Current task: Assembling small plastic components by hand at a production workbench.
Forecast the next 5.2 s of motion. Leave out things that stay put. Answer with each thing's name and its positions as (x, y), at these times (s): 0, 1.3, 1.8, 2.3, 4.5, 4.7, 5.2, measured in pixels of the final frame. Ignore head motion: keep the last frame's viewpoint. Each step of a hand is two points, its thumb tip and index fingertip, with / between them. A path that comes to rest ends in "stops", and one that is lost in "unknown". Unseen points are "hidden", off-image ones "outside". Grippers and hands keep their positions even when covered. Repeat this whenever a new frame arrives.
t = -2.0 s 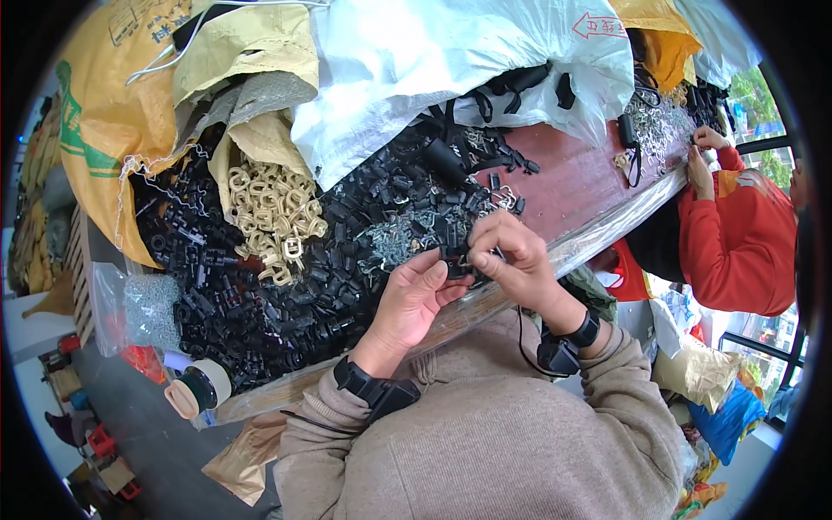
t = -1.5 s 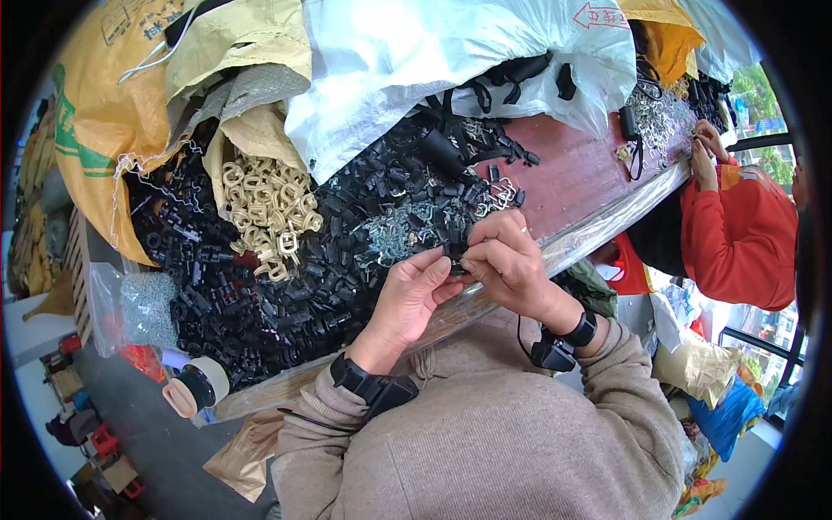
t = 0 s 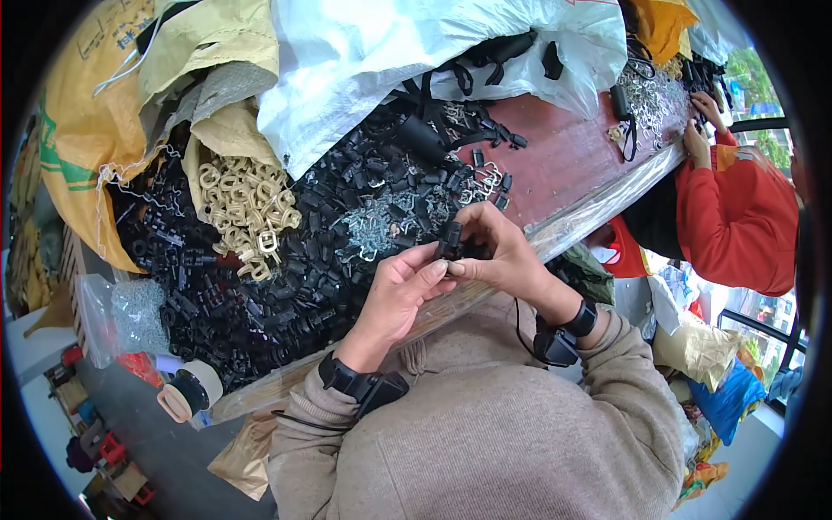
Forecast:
black plastic inner core: (449, 242) (446, 249) (444, 252) (445, 252) (403, 241) (410, 239) (416, 249)
beige plastic ring button: (616, 133) (571, 163) (565, 163) (564, 170) (402, 274) (401, 281) (388, 288)
small black plastic cap: hidden hidden hidden hidden (516, 141) (487, 188) (424, 254)
left hand: (441, 262)/(451, 243) (432, 256)/(445, 246) (430, 257)/(442, 246) (432, 258)/(441, 247) (403, 262)/(413, 252) (408, 260)/(419, 248) (408, 261)/(423, 248)
right hand: (456, 268)/(463, 225) (565, 166)/(570, 163) (567, 174)/(573, 169) (565, 174)/(570, 173) (520, 145)/(518, 128) (494, 193)/(486, 175) (430, 263)/(423, 242)

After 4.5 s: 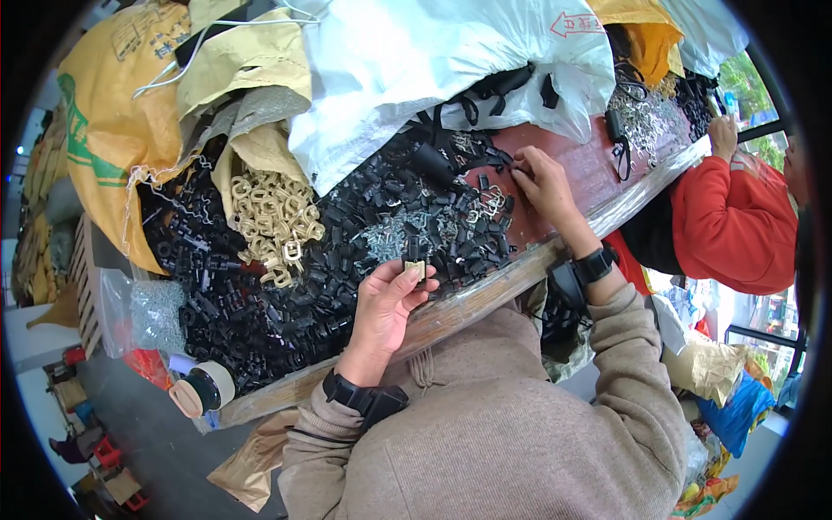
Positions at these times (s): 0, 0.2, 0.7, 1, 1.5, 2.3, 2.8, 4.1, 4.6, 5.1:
black plastic inner core: (415, 253) (421, 252) (426, 259) (431, 265) (439, 263) (448, 278) (434, 268) (435, 276) (434, 271) (420, 258)
beige plastic ring button: (415, 269) (424, 269) (424, 269) (428, 270) (436, 271) (436, 274) (430, 277) (435, 277) hidden hidden
black cylindrical handle with strap: (434, 165) (434, 165) (434, 165) (434, 165) (434, 165) (434, 165) (437, 158) (466, 275) (461, 270) (447, 260)
small black plastic cap: (516, 165) (489, 207) (433, 264) (434, 266) (443, 264) hidden hidden hidden hidden hidden
left hand: (414, 272)/(423, 264) (418, 270)/(428, 260) (419, 270)/(432, 259) (420, 266)/(432, 258) (425, 265)/(436, 260) (435, 275)/(448, 276) (424, 276)/(438, 270) (440, 281)/(444, 264) (442, 273)/(441, 255) (441, 273)/(413, 223)
right hand: (520, 169)/(518, 153) (495, 211)/(488, 195) (438, 272)/(433, 253) (435, 271)/(429, 253) (445, 268)/(445, 252) (444, 290)/(447, 262) (444, 169)/(440, 143) (486, 256)/(464, 242) (479, 240)/(457, 232) (471, 241)/(456, 227)

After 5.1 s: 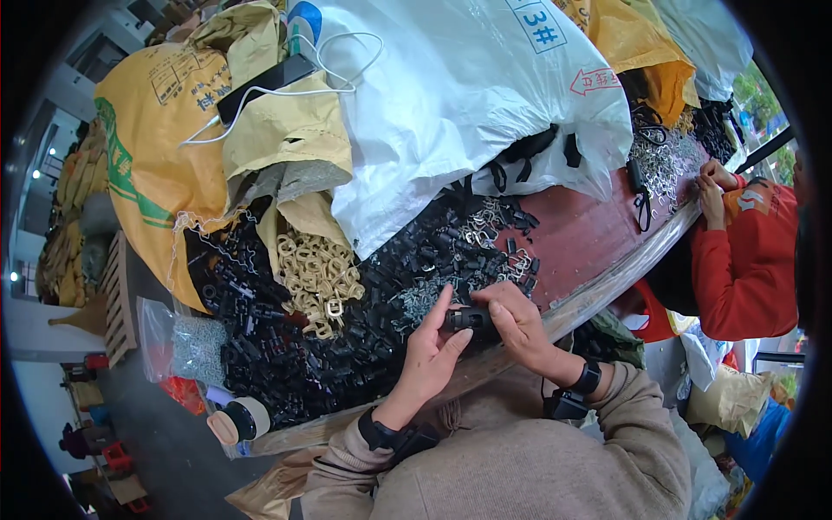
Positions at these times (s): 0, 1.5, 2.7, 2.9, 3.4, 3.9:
black cylindrical handle with strap: (476, 321) (507, 334) (518, 319) (520, 321) (580, 249) (643, 234)
left hand: (470, 333)/(446, 286) (466, 328)/(454, 285) (500, 359)/(470, 294) (498, 357)/(473, 298) (478, 355)/(473, 314) (462, 345)/(458, 316)
right hand: (497, 305)/(484, 291) (519, 341)/(486, 314) (521, 336)/(509, 305) (522, 335)/(512, 304) (586, 252)/(579, 233) (655, 226)/(641, 215)

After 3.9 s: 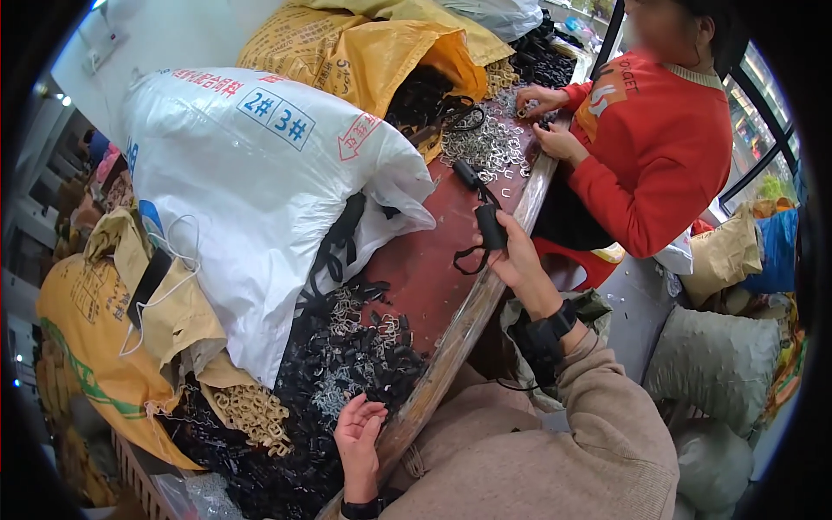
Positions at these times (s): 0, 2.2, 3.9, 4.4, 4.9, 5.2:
black cylindrical handle with strap: (490, 227) (434, 336) (439, 400) (461, 383) (453, 406) (516, 337)
right hand: (500, 210)/(480, 210) (440, 357)/(425, 322) (448, 418)/(429, 393) (466, 403)/(452, 377) (463, 424)/(445, 400) (518, 356)/(511, 332)

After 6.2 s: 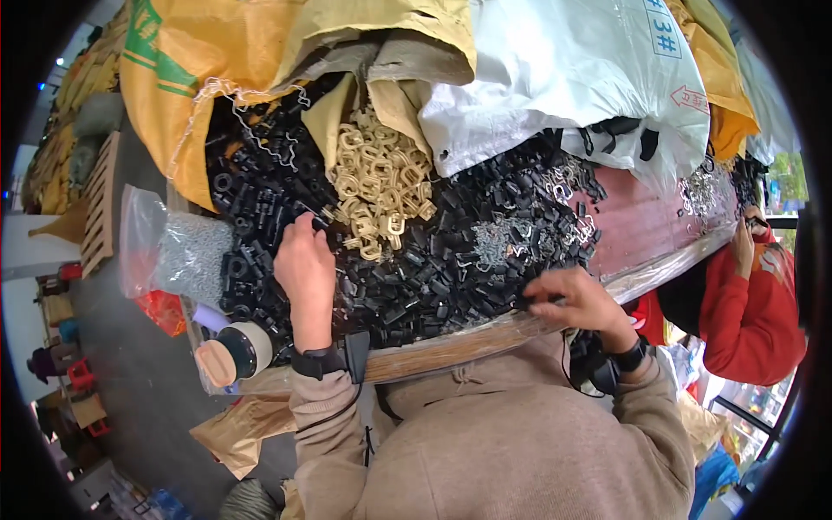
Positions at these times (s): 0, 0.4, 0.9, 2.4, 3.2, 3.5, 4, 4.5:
black plastic inner core: hidden (320, 229) (335, 241) (495, 293) (509, 300) (511, 299) stops
left hand: (321, 236)/(310, 217) (327, 230)/(319, 225) (334, 247)/(326, 244) (497, 307)/(502, 284) (492, 306)/(505, 290) stops
right hand: (538, 313)/(534, 296) (514, 263)/(514, 255) (519, 254)/(522, 251) (507, 308)/(509, 303) (513, 334)/(505, 312) (514, 335)/(509, 309) (517, 335)/(510, 313) (520, 339)/(511, 312)

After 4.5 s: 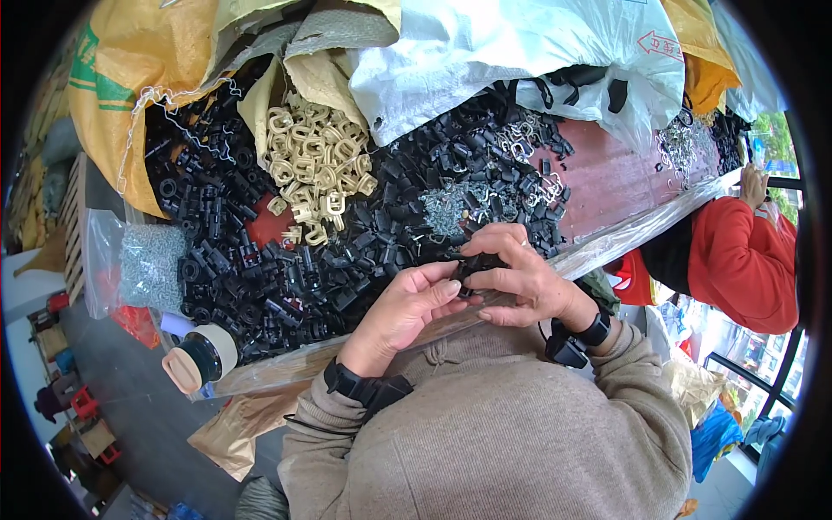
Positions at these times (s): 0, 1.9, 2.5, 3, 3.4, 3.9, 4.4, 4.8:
black plastic inner core: (478, 269) (465, 265) (430, 269) (427, 259) (422, 257) (417, 252) (408, 226) (434, 201)
left hand: (456, 280)/(470, 266) (454, 280)/(467, 263) (420, 271)/(431, 255) (416, 266)/(426, 251) (413, 264)/(422, 252) (407, 262)/(418, 248) (394, 234)/(415, 223) (423, 208)/(440, 195)
right hand: (485, 314)/(472, 285) (519, 157)/(523, 149) (507, 168)/(511, 162) (497, 174)/(505, 163) (492, 160)/(499, 154) (489, 153)/(498, 144) (472, 167)/(481, 158) (473, 200)/(477, 200)

